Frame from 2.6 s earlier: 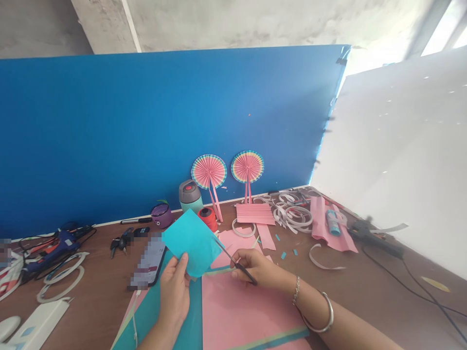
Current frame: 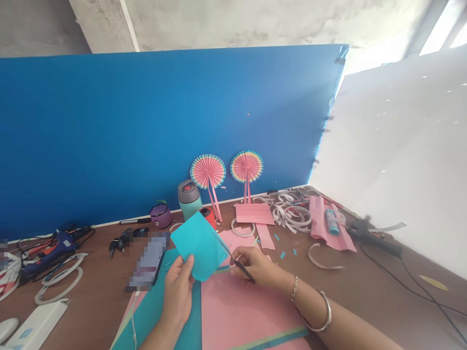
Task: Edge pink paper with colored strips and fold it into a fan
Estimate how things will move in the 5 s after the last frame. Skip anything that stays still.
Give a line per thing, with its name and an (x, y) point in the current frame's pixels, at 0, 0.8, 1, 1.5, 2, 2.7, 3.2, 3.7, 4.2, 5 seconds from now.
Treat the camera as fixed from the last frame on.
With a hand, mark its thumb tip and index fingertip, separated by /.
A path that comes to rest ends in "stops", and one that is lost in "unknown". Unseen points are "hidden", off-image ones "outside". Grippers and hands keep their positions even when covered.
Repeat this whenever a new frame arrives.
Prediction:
teal paper piece: (199, 246) (202, 247) (205, 247) (206, 249) (208, 250) (208, 252) (211, 253) (214, 255) (216, 258) (221, 263)
black-handled scissors: (232, 257) (233, 256) (233, 255) (234, 256) (235, 256) (234, 254) (235, 255) (236, 253) (237, 252) (243, 255)
left hand: (196, 255)/(198, 259) (200, 255)/(202, 257) (201, 257)/(201, 263) (202, 257)/(204, 265) (204, 258)/(205, 267) (207, 260)/(208, 267) (209, 260)/(211, 264) (213, 263)/(215, 258) (215, 265)/(217, 258) (215, 268)/(215, 268)
right hand: (231, 274)/(234, 268) (230, 272)/(233, 265) (229, 272)/(235, 265) (233, 271)/(235, 264) (235, 269)/(234, 263) (233, 268)/(234, 261) (232, 265)/(234, 260) (231, 264)/(235, 259) (231, 264)/(235, 258) (232, 260)/(238, 255)

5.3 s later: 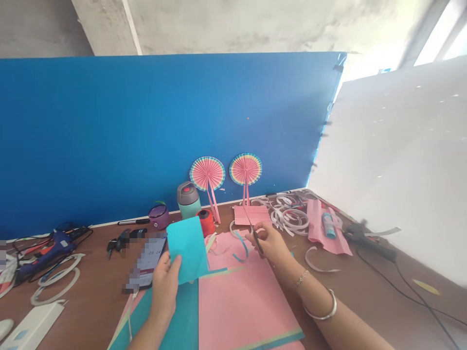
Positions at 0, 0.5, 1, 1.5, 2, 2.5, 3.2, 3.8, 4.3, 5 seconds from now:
black-handled scissors: (254, 234) (267, 226) (270, 231) stops
thin teal paper strip: (243, 246) (243, 246) (242, 258) (238, 263) (239, 263) (231, 254) (224, 260) (239, 251) (233, 256) (220, 270)
left hand: (180, 254)/(180, 248) (176, 258)/(162, 242) (234, 315)/(244, 298) (232, 314)/(240, 306) (230, 315)/(238, 312) (229, 312)/(234, 318) (226, 311)/(231, 316) (224, 291)/(228, 289) (228, 282)/(232, 293) (218, 284)/(226, 288)
right hand: (247, 236)/(254, 233) (270, 238)/(271, 226) (251, 259)/(242, 258) (251, 262)/(248, 266) (254, 263)/(250, 263) (244, 255)/(243, 260) (240, 263)/(237, 268) (245, 238)/(246, 236) (240, 254)/(235, 247) (231, 277)/(230, 281)

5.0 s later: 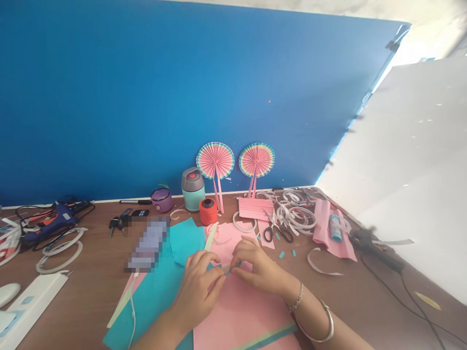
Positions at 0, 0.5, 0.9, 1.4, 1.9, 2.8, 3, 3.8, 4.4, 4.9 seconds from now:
thin teal paper strip: (227, 268) (225, 264) (224, 264) (224, 264) (225, 264) (228, 263) (229, 262) (234, 261) stops
left hand: (219, 276)/(226, 279) (218, 279)/(222, 291) (219, 278)/(224, 289) (218, 280)/(222, 289) (217, 279)/(223, 287) (212, 287)/(225, 283) stops
right hand: (233, 270)/(231, 274) (236, 261)/(239, 266) (235, 260)/(237, 265) (235, 261)/(235, 265) (235, 261)/(235, 265) (237, 262)/(236, 264) (239, 259)/(239, 262) (253, 254)/(256, 256) (260, 256)/(267, 258) (258, 257)/(263, 261)

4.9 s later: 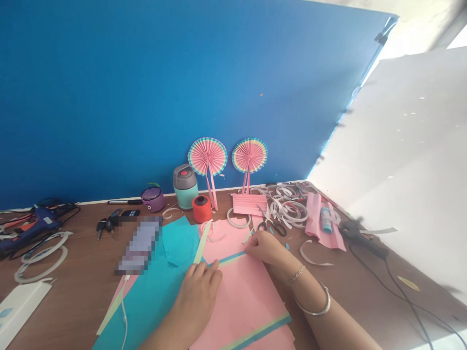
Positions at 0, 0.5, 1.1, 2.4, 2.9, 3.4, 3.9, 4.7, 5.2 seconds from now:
black-handled scissors: (268, 223) (268, 223) (268, 223) (268, 223) (268, 223) (264, 220) (264, 223) (266, 220) (232, 248)
pale yellow paper strip: (203, 241) (203, 241) (203, 241) (203, 241) (203, 241) (203, 241) (203, 241) (194, 239) (184, 233)
pink sheet with striped edges: (236, 294) (236, 294) (236, 294) (236, 291) (237, 290) (237, 291) (232, 309) stops
left hand: (206, 285)/(218, 281) (205, 286)/(218, 281) (205, 285)/(218, 282) (204, 286)/(218, 281) (205, 286)/(219, 281) (206, 281)/(218, 281) (197, 256)/(196, 248) (197, 247)/(194, 255) (188, 241)/(188, 248)
right hand: (253, 252)/(258, 256) (256, 249)/(262, 251) (258, 243)/(270, 246) (261, 246)/(265, 246) (268, 225)/(267, 233) (267, 222)/(262, 219) (275, 228)/(274, 223) (271, 228)/(270, 223) (232, 261)/(228, 248)

